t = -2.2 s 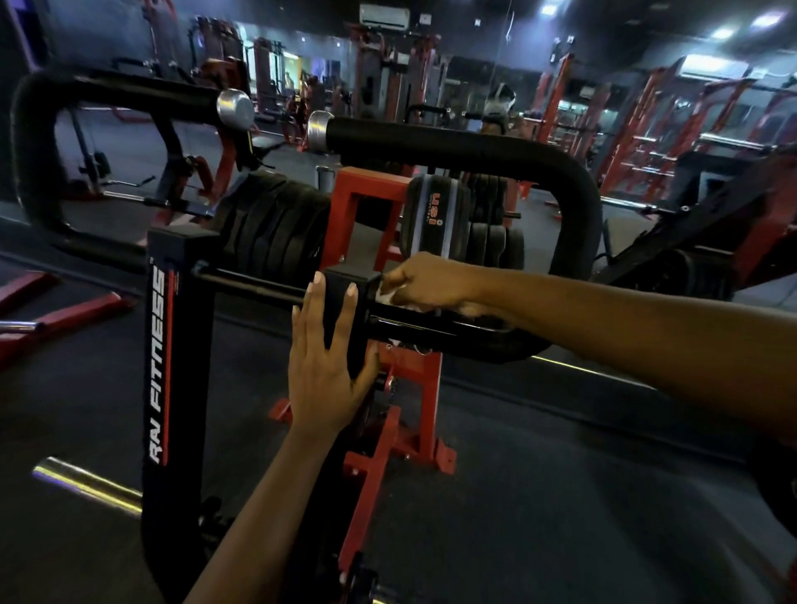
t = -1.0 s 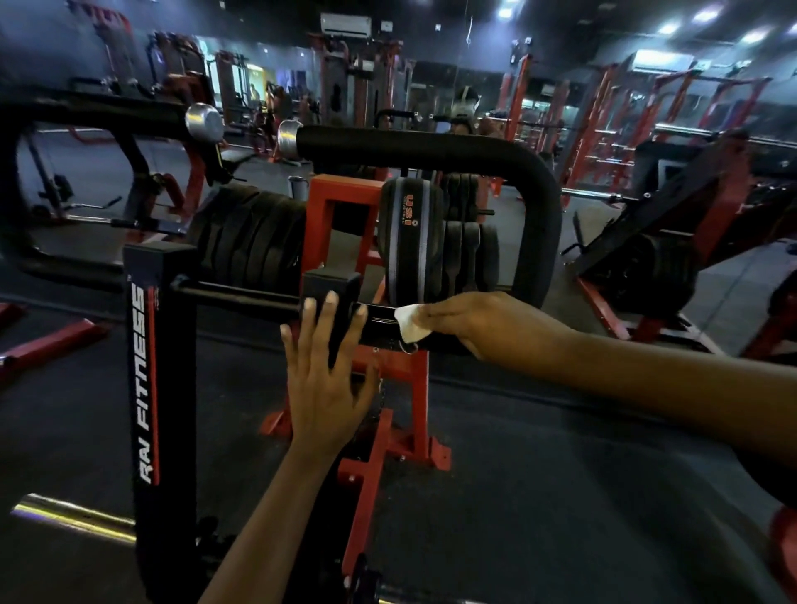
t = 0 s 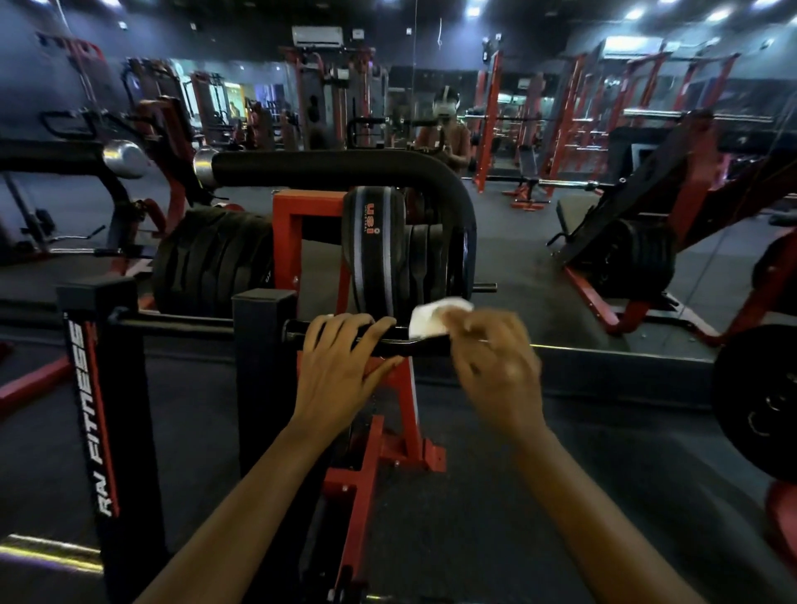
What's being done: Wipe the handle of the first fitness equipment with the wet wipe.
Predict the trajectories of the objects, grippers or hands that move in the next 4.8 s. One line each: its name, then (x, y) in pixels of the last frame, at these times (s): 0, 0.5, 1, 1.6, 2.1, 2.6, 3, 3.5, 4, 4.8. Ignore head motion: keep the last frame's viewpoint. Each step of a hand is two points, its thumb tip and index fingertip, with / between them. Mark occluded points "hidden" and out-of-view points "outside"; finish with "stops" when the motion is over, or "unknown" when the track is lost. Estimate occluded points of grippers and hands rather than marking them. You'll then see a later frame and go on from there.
white wet wipe: (436, 319) (439, 341) (456, 327) (481, 271) (442, 217) (436, 181) (468, 285) (467, 269) (477, 225) (210, 146)
left hand: (395, 344)/(380, 315) (397, 345)/(383, 317) (398, 344)/(387, 319) (477, 281)/(449, 254) (477, 286)/(443, 249) (484, 290)/(453, 247) (484, 290)/(446, 248) (490, 286)/(451, 246) (441, 293)/(408, 247) (286, 292)/(265, 262)
right hand: (463, 318)/(457, 295) (454, 363)/(450, 335) (472, 333)/(476, 303) (491, 260)/(488, 236) (467, 230)/(450, 205) (471, 183)/(440, 174) (478, 281)/(472, 258) (461, 291)/(472, 262) (483, 244)/(482, 210) (269, 156)/(230, 150)

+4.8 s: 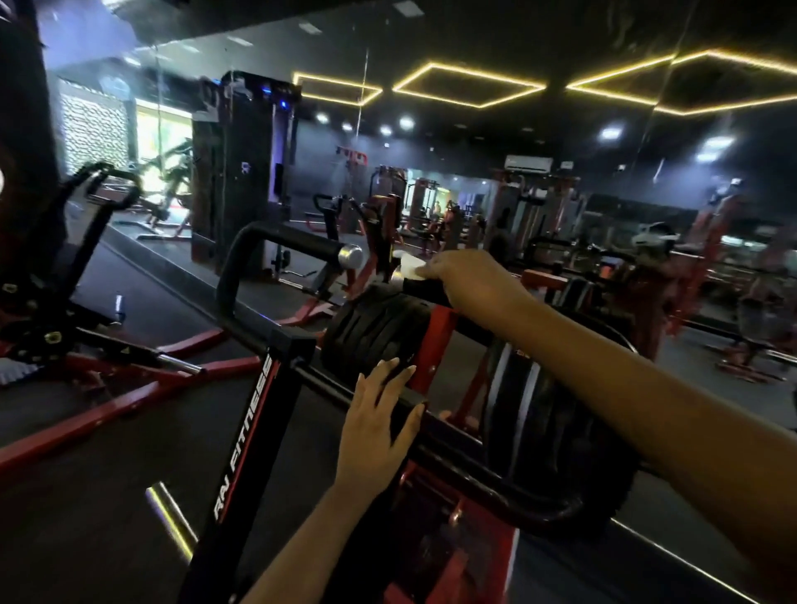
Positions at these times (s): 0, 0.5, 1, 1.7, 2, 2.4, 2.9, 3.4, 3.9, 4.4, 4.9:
white wet wipe: (410, 265) (404, 295) (443, 304) (456, 260) (447, 269) (523, 286) (582, 352) (588, 355) (622, 314) (634, 441) (608, 469)
left hand: (421, 402)/(414, 365) (414, 403)/(411, 379) (415, 407)/(412, 375) (435, 393)/(435, 363) (432, 395)/(433, 373) (429, 400)/(433, 377) (554, 428)/(546, 388) (651, 494)/(604, 411) (648, 499)/(608, 418) (653, 504)/(606, 422) (588, 525)/(540, 447)
right hand: (451, 283)/(423, 270) (428, 306)/(414, 298) (453, 315)/(442, 306) (477, 259)/(460, 246) (480, 272)/(458, 263) (541, 283)/(515, 274) (620, 387)/(588, 348) (634, 385)/(599, 369) (646, 339)/(627, 310) (647, 477)/(645, 440) (640, 506)/(612, 458)

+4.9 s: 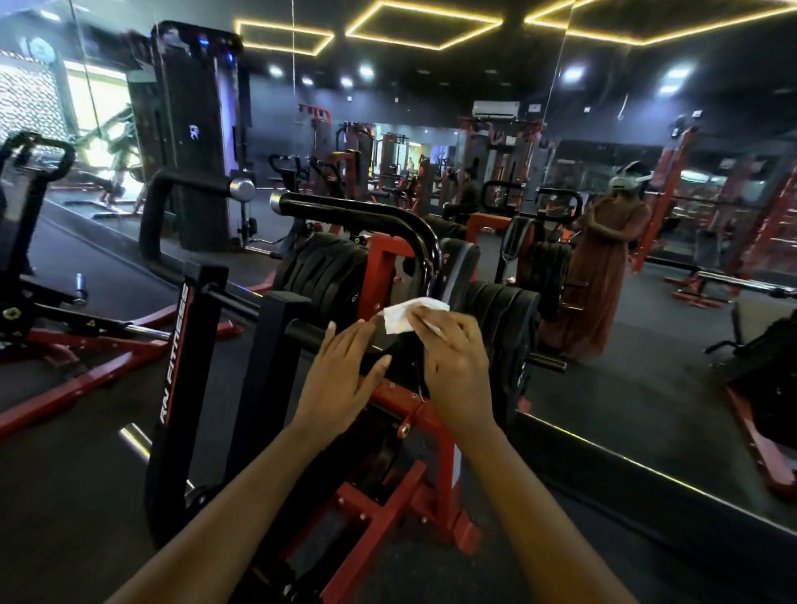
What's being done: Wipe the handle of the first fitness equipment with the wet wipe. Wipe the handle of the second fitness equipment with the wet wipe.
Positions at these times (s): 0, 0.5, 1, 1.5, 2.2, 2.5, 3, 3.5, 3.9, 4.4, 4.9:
white wet wipe: (408, 316) (365, 276) (406, 288) (396, 306) (356, 342) (313, 330) (276, 363) (372, 542) outside hidden hidden
left hand: (392, 355)/(379, 316) (351, 361)/(358, 339) (341, 347)/(360, 340) (342, 357)/(358, 340) (303, 368)/(318, 330) (277, 367)/(291, 328) (222, 393)/(248, 361) (289, 577)/(342, 530) outside unknown
right hand: (425, 336)/(417, 311) (379, 279)/(374, 267) (422, 324)/(418, 314) (411, 346)/(410, 313) (357, 361)/(370, 340) (305, 356)/(316, 333) (280, 383)/(279, 364) (385, 580)/(384, 549) outside unknown

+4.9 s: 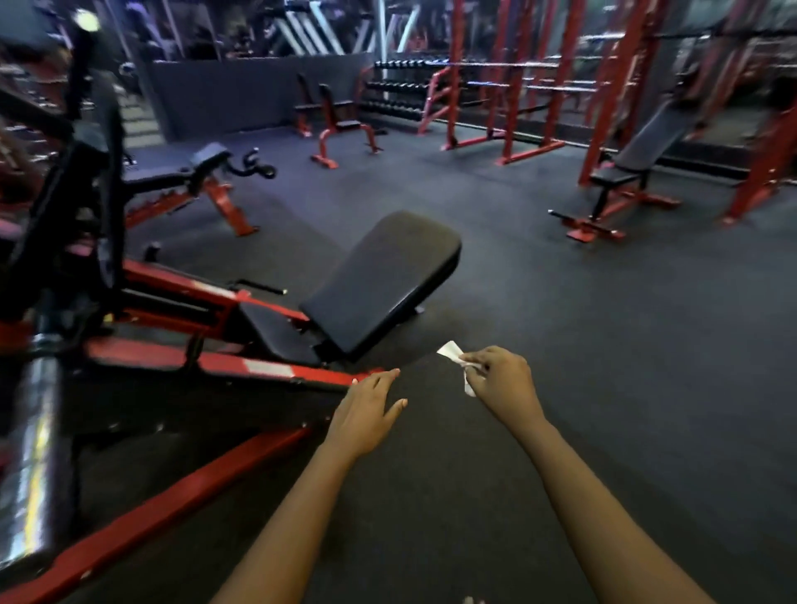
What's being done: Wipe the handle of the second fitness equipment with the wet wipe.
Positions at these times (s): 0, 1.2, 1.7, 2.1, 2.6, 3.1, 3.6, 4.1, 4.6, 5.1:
white wet wipe: (458, 360) (365, 258) (341, 337) (320, 369) (330, 384) (330, 385) (335, 385) (363, 387) (368, 389) (359, 379)
left hand: (408, 391)/(401, 358) (350, 311)/(335, 316) (324, 375)/(316, 387) (332, 389)/(313, 391) (331, 388)/(313, 388) (330, 387)/(315, 392) (343, 388)/(326, 401) (350, 390)/(337, 405) stops
right hand: (473, 364)/(464, 353) (373, 256)/(365, 259) (344, 334)/(338, 335) (323, 366)/(315, 368) (340, 380)/(331, 381) (344, 384)/(331, 383) (349, 384)/(338, 383) (373, 385)/(364, 385) (378, 387)/(371, 387) (368, 381)/(361, 378)

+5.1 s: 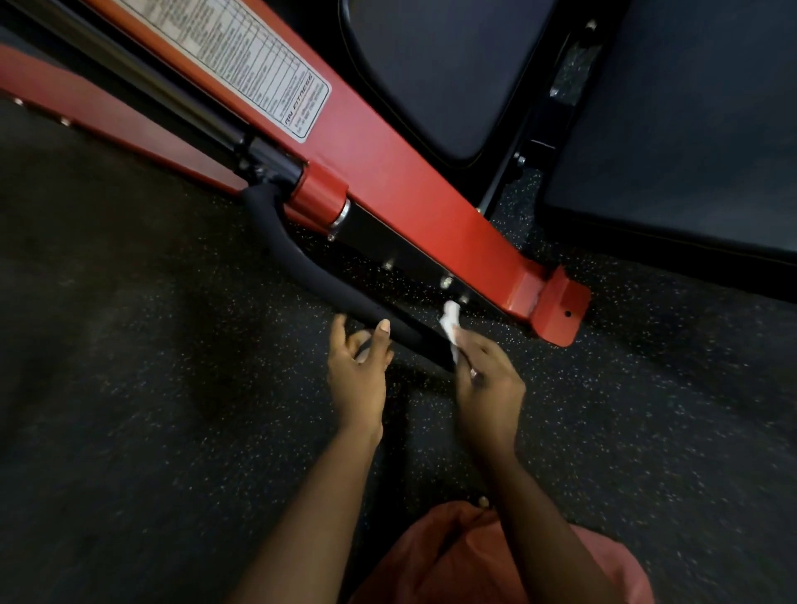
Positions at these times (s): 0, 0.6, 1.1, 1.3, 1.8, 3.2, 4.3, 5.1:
white wet wipe: (451, 324) (428, 350) (392, 339) (410, 349) (350, 309) (255, 257) (311, 215) (372, 278)
left hand: (384, 323)/(343, 306) (346, 324)/(351, 313) (356, 330)/(357, 319) (367, 335)/(360, 317) (329, 346)/(326, 327) (327, 284)/(312, 271) (337, 288)/(319, 275) (361, 302)/(307, 286)
right hand: (460, 354)/(457, 326) (449, 374)/(426, 348) (415, 351)/(399, 330) (437, 369)/(419, 350) (381, 339)/(396, 338) (269, 234)/(259, 240) (340, 262)/(307, 223) (404, 311)/(376, 280)

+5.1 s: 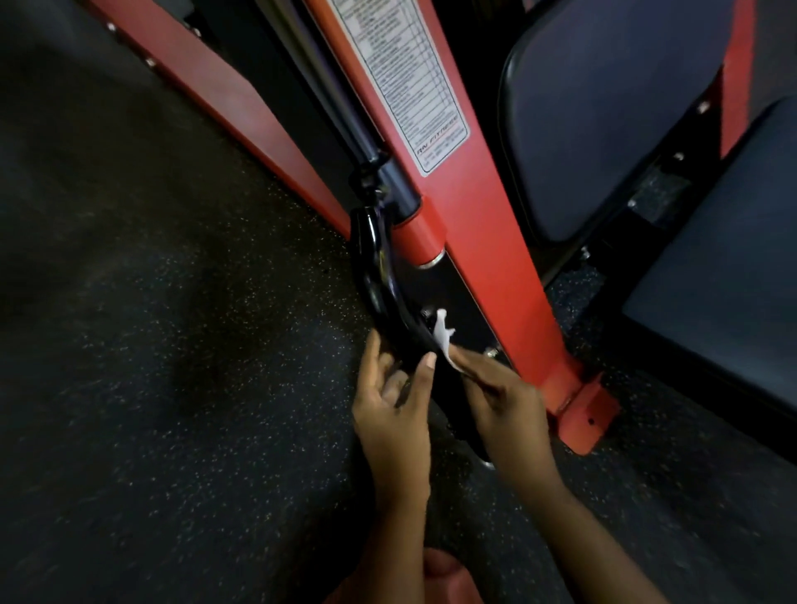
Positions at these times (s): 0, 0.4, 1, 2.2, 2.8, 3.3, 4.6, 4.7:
white wet wipe: (445, 336) (423, 313) (437, 341) (506, 443) (508, 438) (522, 493) hidden hidden
left hand: (431, 361)/(376, 324) (443, 372)/(371, 328) (456, 385)/(381, 342) (469, 399)/(394, 365) (464, 400)/(390, 367) (457, 443)/(411, 389) unknown
right hand: (465, 382)/(453, 342) (455, 367)/(439, 325) (471, 390)/(451, 354) (508, 467)/(511, 441) (504, 464)/(508, 442) (528, 520)/(530, 484) unknown

